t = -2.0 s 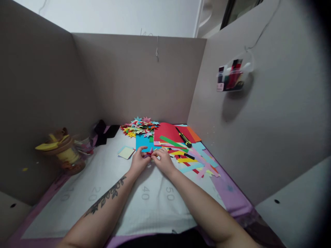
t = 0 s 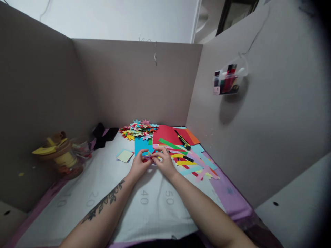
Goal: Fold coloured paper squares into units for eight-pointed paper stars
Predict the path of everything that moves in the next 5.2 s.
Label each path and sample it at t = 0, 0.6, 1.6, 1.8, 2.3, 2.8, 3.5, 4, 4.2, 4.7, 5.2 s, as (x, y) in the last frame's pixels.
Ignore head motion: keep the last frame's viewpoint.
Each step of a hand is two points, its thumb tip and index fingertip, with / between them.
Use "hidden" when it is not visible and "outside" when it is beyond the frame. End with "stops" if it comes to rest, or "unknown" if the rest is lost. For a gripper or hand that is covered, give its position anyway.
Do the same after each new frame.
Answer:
right hand: (154, 157)/(152, 157) (154, 157)/(152, 160) (152, 158)/(150, 158) (154, 157)/(152, 158) (152, 158)/(152, 159) (154, 156)/(157, 153) (155, 156)/(158, 149) (155, 157)/(153, 156) (154, 157)/(153, 158) (155, 156)/(153, 159) (155, 157)/(154, 156)

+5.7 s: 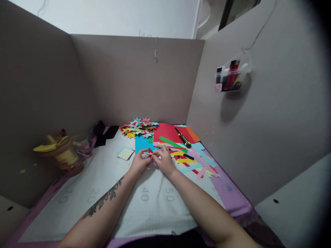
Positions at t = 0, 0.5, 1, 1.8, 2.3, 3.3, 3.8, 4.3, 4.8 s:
left hand: (154, 158)/(150, 150) (154, 157)/(149, 149) (155, 158)/(151, 150) (156, 160)/(151, 150) (154, 156)/(149, 150) (151, 159)/(154, 155) stops
right hand: (154, 155)/(153, 155) (154, 155)/(153, 157) (156, 154)/(158, 149) (156, 152)/(159, 148) (155, 155)/(153, 155) (156, 156)/(154, 157) (155, 156)/(153, 158) (156, 153)/(153, 153) (154, 154)/(151, 155)

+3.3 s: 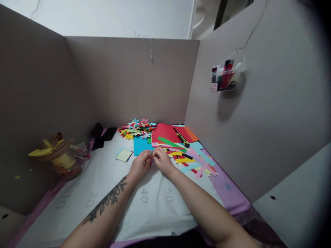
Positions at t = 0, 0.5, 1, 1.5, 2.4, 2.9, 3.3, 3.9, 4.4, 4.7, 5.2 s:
left hand: (150, 160)/(153, 156) (150, 160)/(153, 159) (148, 156)/(150, 157) (149, 157)/(151, 158) (152, 158)/(147, 148) (151, 158)/(148, 150) (151, 158)/(147, 150) (150, 155)/(147, 150) (145, 151)/(144, 148) (144, 149)/(146, 151) (152, 156)/(147, 152)
right hand: (155, 157)/(153, 158) (154, 157)/(152, 159) (155, 154)/(151, 154) (153, 155)/(149, 156) (153, 155)/(153, 156) (153, 156)/(154, 150) (155, 154)/(157, 148) (155, 156)/(156, 149) (156, 152)/(158, 150) (158, 156)/(156, 156) (154, 159)/(154, 153)

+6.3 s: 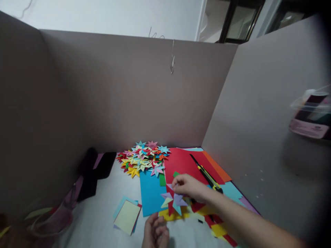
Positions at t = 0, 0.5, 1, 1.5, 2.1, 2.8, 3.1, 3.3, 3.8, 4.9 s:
multicoloured eight-pointed paper star: (174, 200) (168, 151) stops
pale yellow paper square: (127, 217) (127, 217) (127, 217) (127, 217) (132, 215) (132, 211) (117, 201) (110, 200) (125, 204) (154, 207)
right hand: (172, 191)/(174, 189) (158, 209)/(157, 209) (162, 225)/(158, 228) (159, 234)/(154, 237) (147, 231)/(143, 233) (146, 229)/(142, 228) outside/(134, 244) outside/(126, 222) (145, 220)/(141, 215) (163, 216)/(161, 219)

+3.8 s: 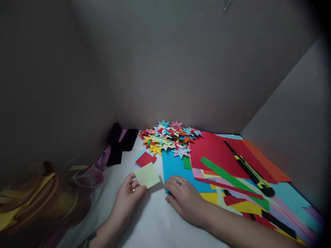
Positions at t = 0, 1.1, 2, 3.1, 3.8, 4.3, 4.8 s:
pale yellow paper square: (147, 176) (177, 186) (161, 200) (159, 195) stops
left hand: (148, 184)/(143, 174) (175, 209)/(182, 196) (152, 202)/(159, 201) (163, 225)/(168, 207) (162, 224)/(168, 205) (160, 224)/(167, 206) (158, 222)/(167, 204)
right hand: (167, 196)/(163, 190) (187, 197)/(184, 200) (171, 203)/(170, 207) (169, 192)/(166, 185) (170, 192)/(166, 186) (172, 198)/(167, 201) (171, 197)/(168, 202)

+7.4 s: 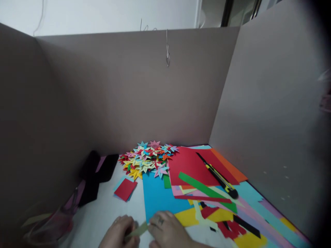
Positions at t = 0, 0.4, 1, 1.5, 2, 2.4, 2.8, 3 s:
pale yellow paper square: (138, 231) (154, 208) (155, 206) (151, 203) (153, 203) (155, 205) (155, 206) (157, 208)
left hand: (134, 235)/(131, 237) (154, 211)/(154, 209) (154, 212)/(151, 208) (150, 210)/(147, 207) (150, 209)/(149, 206) stops
right hand: (148, 247)/(149, 235) (158, 210)/(162, 214) (158, 212)/(162, 215) (166, 196)/(168, 202) (163, 207)/(162, 206) (164, 206)/(163, 204) (162, 206)/(162, 206) (159, 214)/(159, 211)

